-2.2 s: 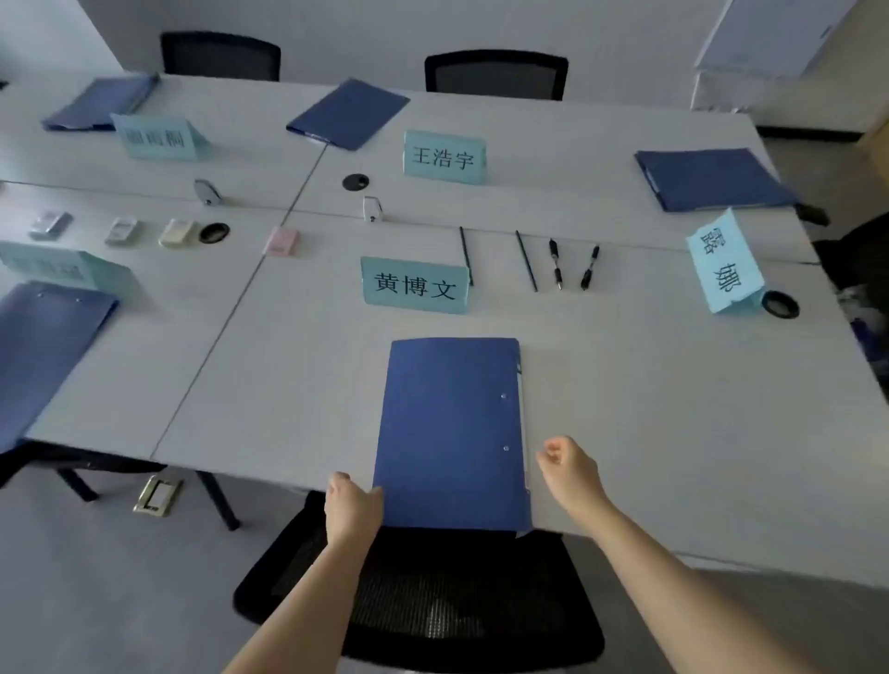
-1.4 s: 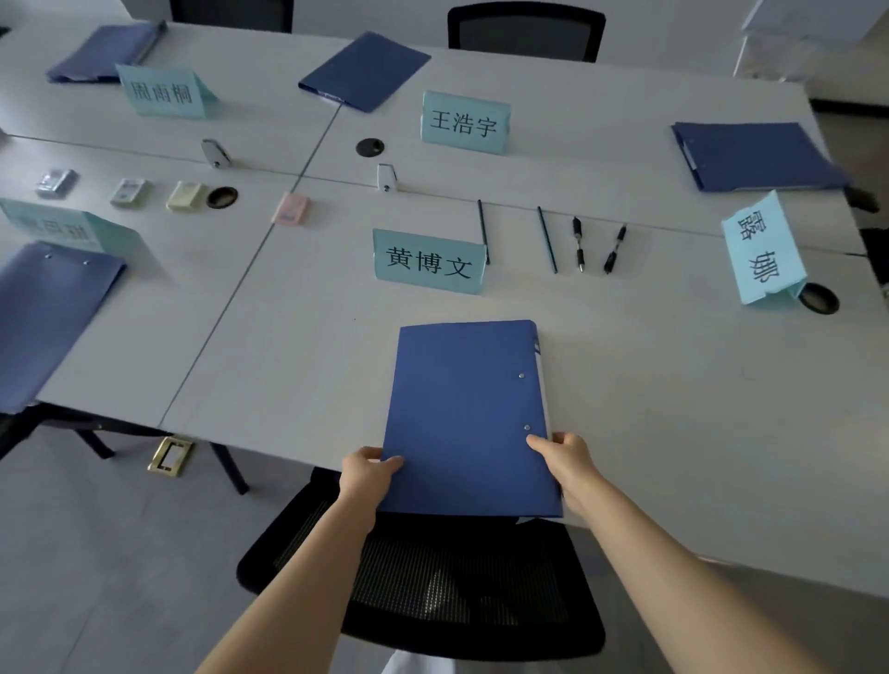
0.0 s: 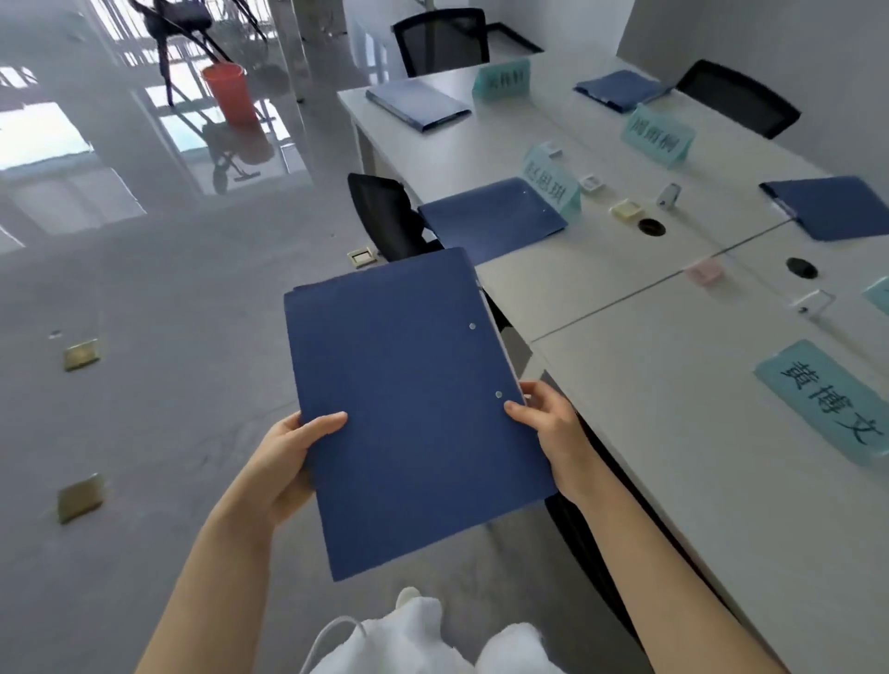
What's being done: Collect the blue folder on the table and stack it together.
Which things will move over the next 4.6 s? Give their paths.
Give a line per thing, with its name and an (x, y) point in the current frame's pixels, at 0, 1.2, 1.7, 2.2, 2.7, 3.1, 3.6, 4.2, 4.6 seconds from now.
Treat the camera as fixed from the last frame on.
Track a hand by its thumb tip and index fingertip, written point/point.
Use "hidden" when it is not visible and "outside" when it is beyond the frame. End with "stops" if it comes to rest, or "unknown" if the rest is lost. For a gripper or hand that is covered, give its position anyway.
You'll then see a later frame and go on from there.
blue folder: (410, 406) (322, 191) (324, 177) (307, 169) (285, 155) (185, 99) hidden hidden hidden
blue folder: (493, 220) (493, 220) (492, 223) (489, 204) (398, 143) (290, 164) (241, 156) (263, 105) (251, 82)
left hand: (350, 414)/(358, 405) (299, 183)/(302, 187) (301, 166)/(303, 171) (289, 154)/(292, 164) (260, 132)/(266, 148) (211, 114)/(225, 142) (180, 117)/(196, 123) (205, 58)/(220, 74) (208, 41)/(214, 56)
right hand: (504, 403)/(500, 392) (469, 254)/(466, 274) (466, 234)/(462, 249) (460, 225)/(470, 217) (397, 173)/(394, 160) (332, 158)/(325, 146) (288, 135)/(292, 135) (279, 55)/(281, 66) (264, 36)/(268, 43)

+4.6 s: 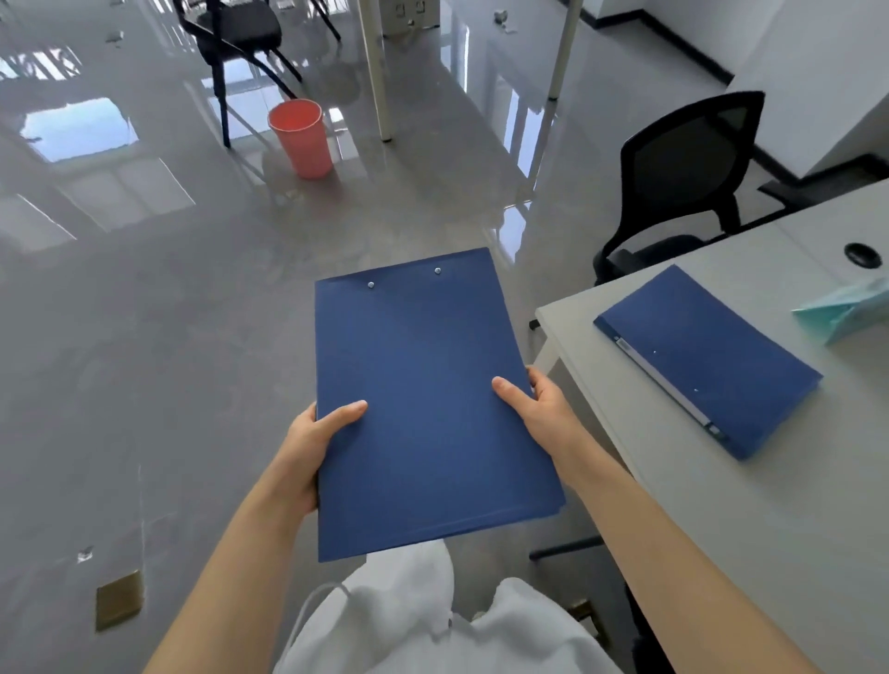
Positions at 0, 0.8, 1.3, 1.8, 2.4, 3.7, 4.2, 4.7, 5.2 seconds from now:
blue folder: (428, 399) (495, 181) (564, 120) (597, 89) (617, 103) (639, 104) (640, 68) hidden hidden
blue folder: (707, 359) (707, 359) (707, 359) (701, 351) (669, 343) (715, 322) (742, 172) (653, 95) (632, 51)
left hand: (369, 405)/(370, 398) (460, 163)/(462, 170) (541, 98)/(543, 108) (582, 67)/(587, 75) (606, 79)/(610, 89) (634, 78)/(638, 89) (654, 45)/(651, 68) (636, 21)/(632, 48) outside/(621, 6)
right hand: (495, 375)/(495, 370) (549, 185)/(545, 200) (618, 137)/(608, 151) (613, 233)/(632, 252) (600, 249)/(627, 259) (650, 218)/(656, 239) (680, 134)/(697, 127) (671, 90)/(681, 86) (672, 25)/(674, 31)

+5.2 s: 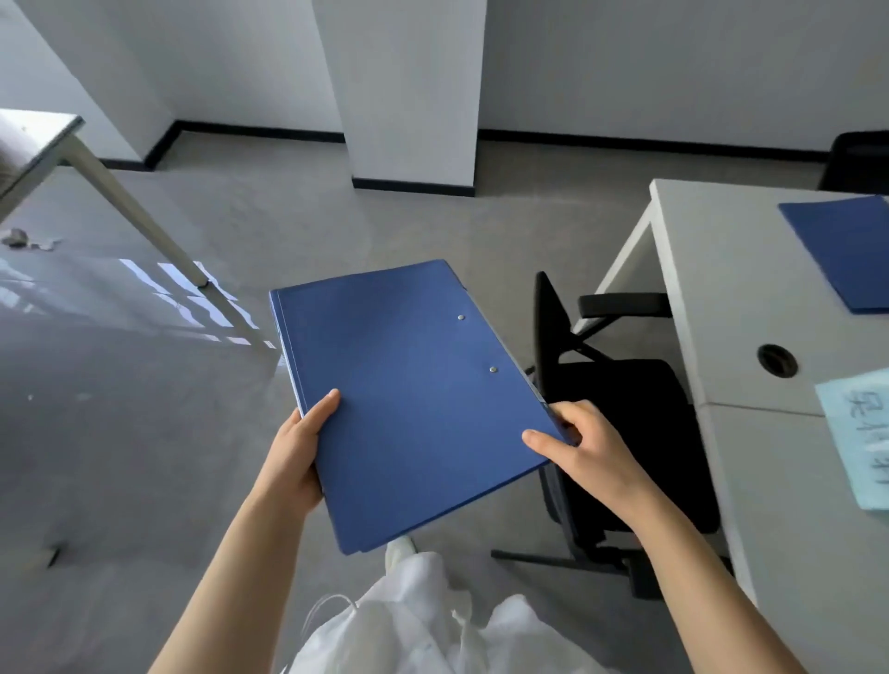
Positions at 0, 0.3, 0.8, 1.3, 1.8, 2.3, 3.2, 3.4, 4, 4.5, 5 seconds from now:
blue folder: (411, 397) (358, 309) (421, 203) (448, 114) (489, 71) (595, 61) (739, 51) (767, 56) (860, 83) (876, 93) (877, 93)
blue folder: (847, 250) (847, 250) (847, 250) (847, 250) (847, 250) (847, 250) (847, 250) (847, 250) (861, 255) (824, 236) (816, 241)
left hand: (344, 394)/(353, 391) (295, 298)/(311, 305) (373, 169)/(381, 189) (413, 81)/(417, 102) (467, 33)/(466, 56) (587, 11)/(582, 32) outside/(745, 17) (785, 1)/(775, 24) outside/(876, 48) outside outside
right hand: (525, 432)/(526, 425) (443, 308)/(455, 341) (473, 196)/(477, 194) (491, 99)/(503, 101) (522, 49)/(538, 57) (634, 40)/(647, 50) (782, 27)/(777, 48) (805, 55)/(784, 61) (828, 178)/(848, 198) (794, 163)/(811, 182) (777, 172)/(765, 181)

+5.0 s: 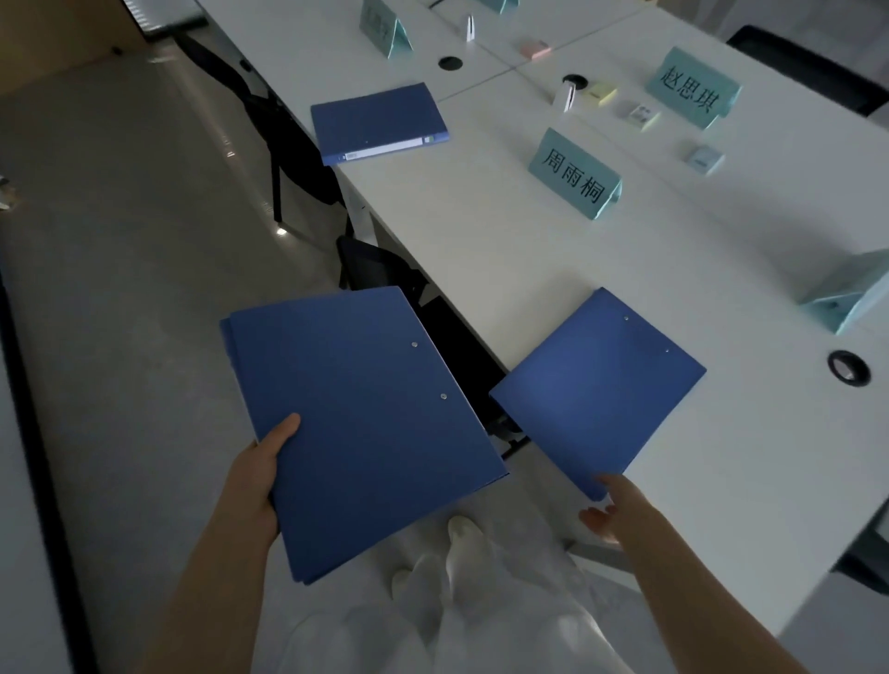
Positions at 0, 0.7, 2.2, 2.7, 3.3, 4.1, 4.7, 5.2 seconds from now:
blue folder: (600, 389) (609, 359) (176, 320) (160, 225) (107, 133) (155, 32) (162, 16) (167, 18)
left hand: (303, 414)/(305, 416) (300, 408)/(307, 410) (89, 344)/(119, 348) (77, 232)/(108, 238) (52, 122)/(68, 132) (128, 17)/(142, 31) (138, 7)/(152, 13) (146, 6)/(159, 14)
right hand: (589, 483)/(600, 490) (607, 438)/(612, 415) (291, 284)/(301, 295) (200, 185)/(229, 192) (135, 97)/(173, 99) (303, 118)/(313, 128) (312, 145)/(330, 155) (317, 120)/(322, 139)

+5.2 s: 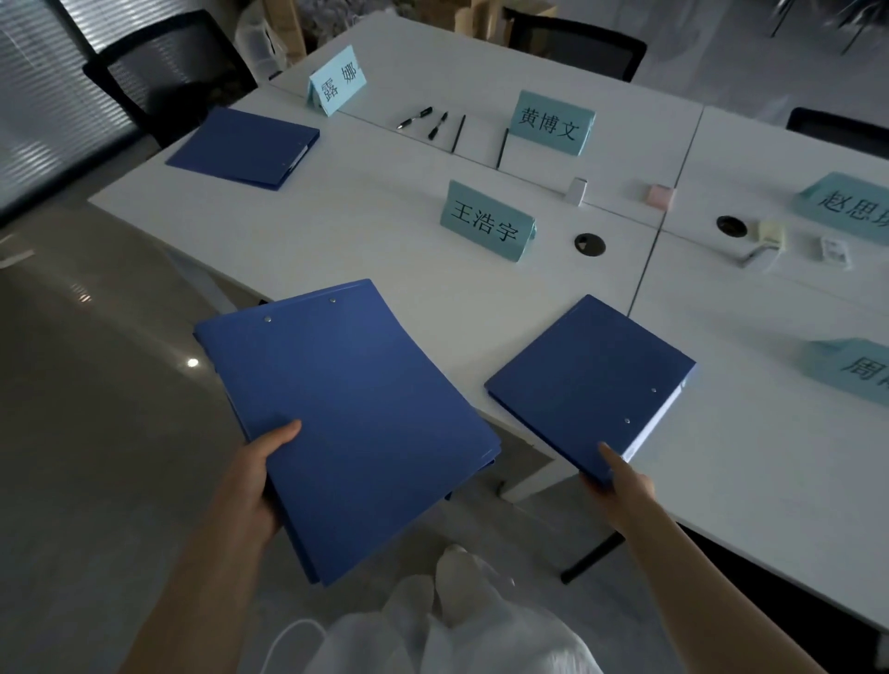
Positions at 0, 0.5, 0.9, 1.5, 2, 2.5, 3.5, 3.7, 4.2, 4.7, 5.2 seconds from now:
blue folder: (343, 421) (371, 405) (360, 399) hidden hidden hidden hidden hidden hidden hidden hidden
blue folder: (593, 385) (618, 341) (492, 300) (239, 440) outside outside outside outside outside (31, 76) (43, 65)
blue folder: (244, 147) (244, 147) (244, 147) (244, 147) (244, 147) (244, 147) (244, 147) (244, 147) (244, 147) (237, 160) (217, 158)
left hand: (307, 424)/(311, 411) (336, 405)/(338, 393) (341, 389)/(343, 378) (138, 478)/(152, 471) outside outside outside outside outside outside outside
right hand: (592, 448)/(601, 468) (625, 431)/(631, 412) (580, 395)/(574, 357) (338, 407)/(328, 373) (59, 400)/(86, 393) outside outside outside (137, 140)/(162, 152) (132, 159)/(161, 155) (125, 146)/(128, 156)

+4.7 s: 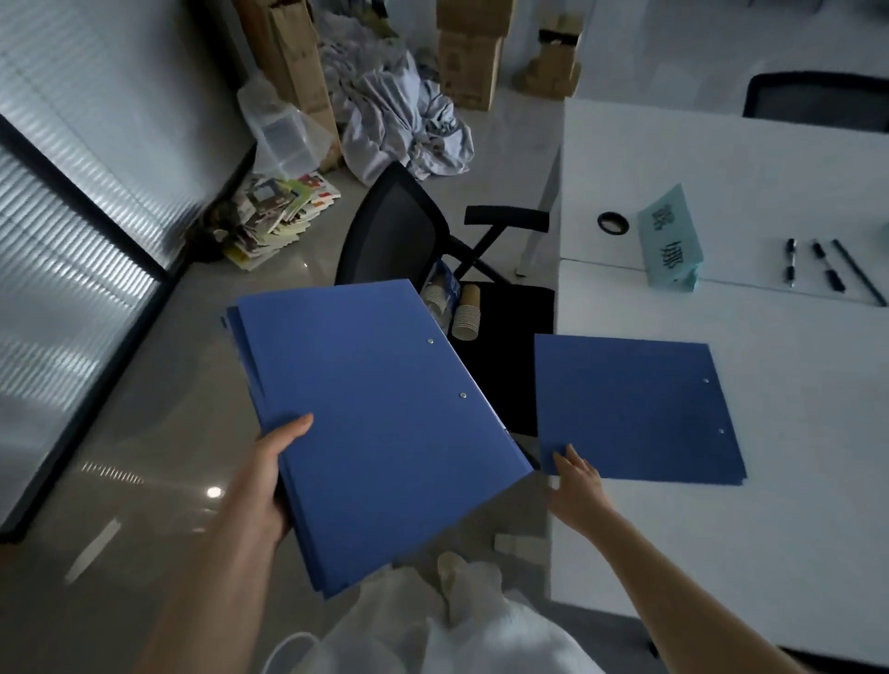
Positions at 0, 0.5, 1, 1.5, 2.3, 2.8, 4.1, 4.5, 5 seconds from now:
blue folder: (372, 421) (343, 379) (355, 382) (412, 382) hidden hidden hidden hidden hidden
blue folder: (635, 409) (622, 420) (639, 412) (582, 336) (345, 361) (198, 306) (255, 100) (310, 82) (431, 53)
left hand: (321, 419)/(324, 407) (285, 365)/(294, 356) (305, 366)/(310, 356) (372, 347)/(374, 344) (195, 349)/(238, 360) outside/(76, 272) (176, 17)/(191, 34) outside/(265, 2) outside
right hand: (551, 486)/(558, 450) (542, 474)/(528, 478) (634, 443)/(570, 430) (588, 454)/(591, 435) (400, 330)/(398, 328) (197, 254)/(222, 264) (249, 36)/(269, 49) (311, 22)/(326, 35) outside/(452, 1)

